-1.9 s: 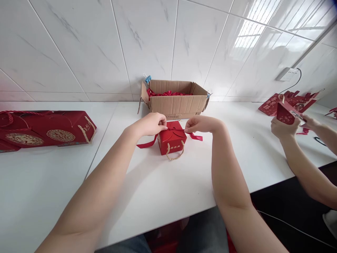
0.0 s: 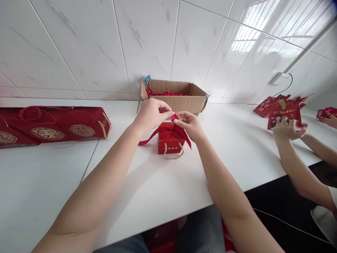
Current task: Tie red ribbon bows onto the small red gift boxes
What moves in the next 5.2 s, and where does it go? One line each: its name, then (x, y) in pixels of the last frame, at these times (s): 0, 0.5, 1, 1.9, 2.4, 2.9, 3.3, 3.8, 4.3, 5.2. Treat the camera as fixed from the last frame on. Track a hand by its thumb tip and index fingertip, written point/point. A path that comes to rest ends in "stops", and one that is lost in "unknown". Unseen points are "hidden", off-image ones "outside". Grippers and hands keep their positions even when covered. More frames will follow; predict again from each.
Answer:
small red gift box: (171, 140) (171, 140) (172, 141) (171, 142) (172, 142) (171, 142) (172, 142) (173, 141) (172, 143) (172, 147)
red satin ribbon: (173, 126) (174, 126) (172, 125) (173, 124) (171, 126) (173, 126) (175, 129) (177, 128) (175, 130) (173, 134)
left hand: (175, 113)/(173, 115) (173, 123)/(169, 119) (167, 128)/(165, 127) (171, 120)/(171, 119) (170, 123)/(172, 120) (168, 121)/(172, 116) (173, 137)/(167, 132) (174, 129)/(172, 130) (170, 130)/(172, 131) (169, 133)/(171, 133)
right hand: (175, 120)/(175, 117) (175, 122)/(175, 122) (174, 125)/(171, 124) (171, 126)/(171, 127) (172, 125)/(172, 123) (172, 127)/(173, 131) (174, 123)/(173, 130) (177, 118)/(172, 129) (184, 130)/(182, 123) (180, 146)/(185, 152)

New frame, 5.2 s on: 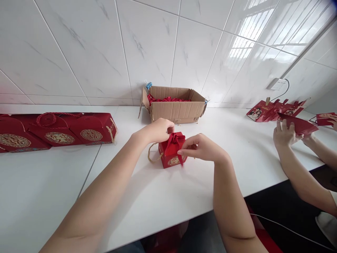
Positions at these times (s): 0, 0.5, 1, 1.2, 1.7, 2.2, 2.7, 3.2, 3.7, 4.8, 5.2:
left hand: (169, 138)/(171, 138) (167, 136)/(172, 137) (167, 137)/(171, 139) (167, 137)/(170, 138) (166, 135)/(168, 136) (167, 135)/(169, 135) (167, 134)/(169, 134) (165, 134)/(167, 134) (165, 133)/(167, 133) stops
right hand: (180, 150)/(186, 156) (184, 136)/(175, 137) (188, 139)/(173, 139) (187, 141)/(172, 144) (188, 146)/(172, 147) (189, 146)/(173, 140) (186, 144)/(172, 143) (185, 145)/(178, 143) (186, 144)/(176, 140) (187, 146)/(174, 146) (187, 148)/(172, 142)

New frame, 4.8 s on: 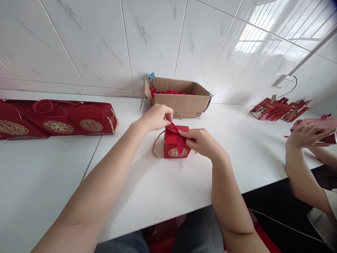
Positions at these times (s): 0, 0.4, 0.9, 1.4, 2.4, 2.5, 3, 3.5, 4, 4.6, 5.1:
small red gift box: (177, 143) (176, 142) (174, 142) (174, 141) (184, 142) (182, 142) (181, 143) (177, 143) (178, 141) (176, 141) (247, 120)
red satin ribbon: (176, 132) (175, 131) (174, 130) (174, 130) (185, 130) (183, 130) (181, 131) (178, 131) (180, 132) (178, 132) (252, 114)
left hand: (167, 124)/(170, 125) (167, 124)/(170, 125) (167, 123)/(170, 124) (169, 122)/(171, 124) (182, 138)/(167, 147) (178, 139)/(169, 147) (171, 143)/(163, 149) (170, 125)/(170, 118) (166, 134)/(164, 133) (152, 120)/(151, 122) (160, 133)/(159, 127)
right hand: (189, 141)/(176, 140) (189, 143)/(174, 136) (188, 143)/(174, 138) (185, 144)/(182, 146) (176, 124)/(176, 126) (176, 126)/(176, 127) (176, 127)/(177, 130) (177, 123)/(176, 124) (178, 124)/(179, 126) (173, 157)/(196, 125) (217, 137)/(241, 136)

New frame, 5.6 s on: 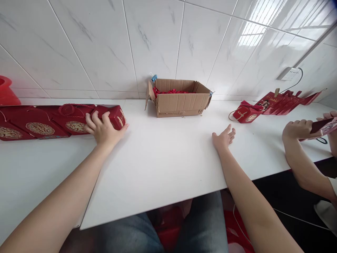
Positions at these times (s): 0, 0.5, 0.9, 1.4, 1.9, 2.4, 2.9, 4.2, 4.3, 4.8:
small red gift box: (108, 119) (159, 134) (171, 133) (171, 133) (171, 133) (171, 133) (171, 133) (171, 137) stops
red satin ribbon: hidden hidden (168, 92) (182, 89) (252, 71) (208, 143) (212, 144) (200, 145) (199, 145) (197, 144)
left hand: (127, 125)/(110, 114) (155, 142)/(149, 121) (154, 142)/(151, 122) (154, 143)/(152, 123) (155, 142)/(152, 122) (156, 141)/(153, 123) (164, 137)/(159, 115) (168, 145)/(164, 120) (168, 145)/(165, 121) (169, 146)/(167, 123)
right hand: (214, 134)/(229, 125) (204, 124)/(213, 113) (177, 96)/(173, 91) (189, 84)/(187, 85) (295, 75)/(278, 67) (225, 148)/(225, 143) (188, 153)/(184, 156) (191, 125)/(195, 132) stops

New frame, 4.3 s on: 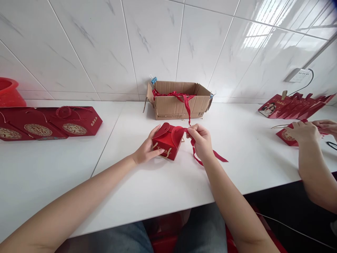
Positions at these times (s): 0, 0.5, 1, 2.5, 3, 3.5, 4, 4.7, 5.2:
small red gift box: (168, 141) (168, 142) (169, 143) (171, 147) (171, 149) (172, 149) (174, 155) (176, 165) (177, 165)
red satin ribbon: (196, 151) (194, 149) (194, 150) (192, 155) (189, 155) (188, 155) (183, 152) (192, 166) (193, 167)
left hand: (164, 150)/(161, 124) (165, 151)/(163, 126) (165, 154)/(164, 127) (166, 157)/(167, 132) (165, 156)/(167, 131) (165, 155)/(167, 132) (167, 136)/(169, 138) (173, 145)/(173, 141) (174, 150)/(179, 142)
right hand: (188, 129)/(193, 136) (189, 130)/(194, 137) (187, 134)/(192, 139) (181, 137)/(181, 133) (183, 139)/(179, 134) (184, 142)/(181, 142) (195, 130)/(190, 122) (177, 145)/(191, 144) (177, 147)/(192, 146)

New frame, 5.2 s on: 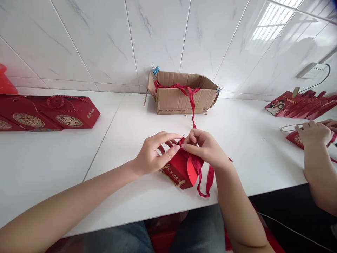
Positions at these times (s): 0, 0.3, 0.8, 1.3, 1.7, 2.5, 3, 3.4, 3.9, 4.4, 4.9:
small red gift box: (180, 165) (180, 166) (179, 165) (177, 165) (172, 145) (177, 141) (176, 142) (169, 141) (158, 143) (158, 139) (166, 143)
red satin ribbon: (199, 169) (199, 168) (197, 171) (170, 112) (180, 102) (165, 140) (166, 118) (158, 111) (155, 109) (164, 109) (160, 104)
left hand: (177, 148)/(183, 139) (175, 143)/(180, 138) (178, 139)/(174, 144) (152, 69)/(147, 73) (161, 79)/(151, 80) (156, 144)/(160, 136) (160, 111)/(155, 113) (146, 93)/(149, 83) (150, 94)/(155, 79) (151, 97)/(157, 81) (153, 93)/(158, 85)
right hand: (181, 145)/(197, 144) (181, 145)/(196, 145) (177, 143)/(186, 142) (187, 156)/(176, 132) (174, 135)/(179, 127) (195, 121)/(192, 125) (200, 115)/(193, 118) (166, 98)/(168, 109) (163, 79)/(159, 92) (177, 69)/(168, 79) (148, 111)/(165, 118)

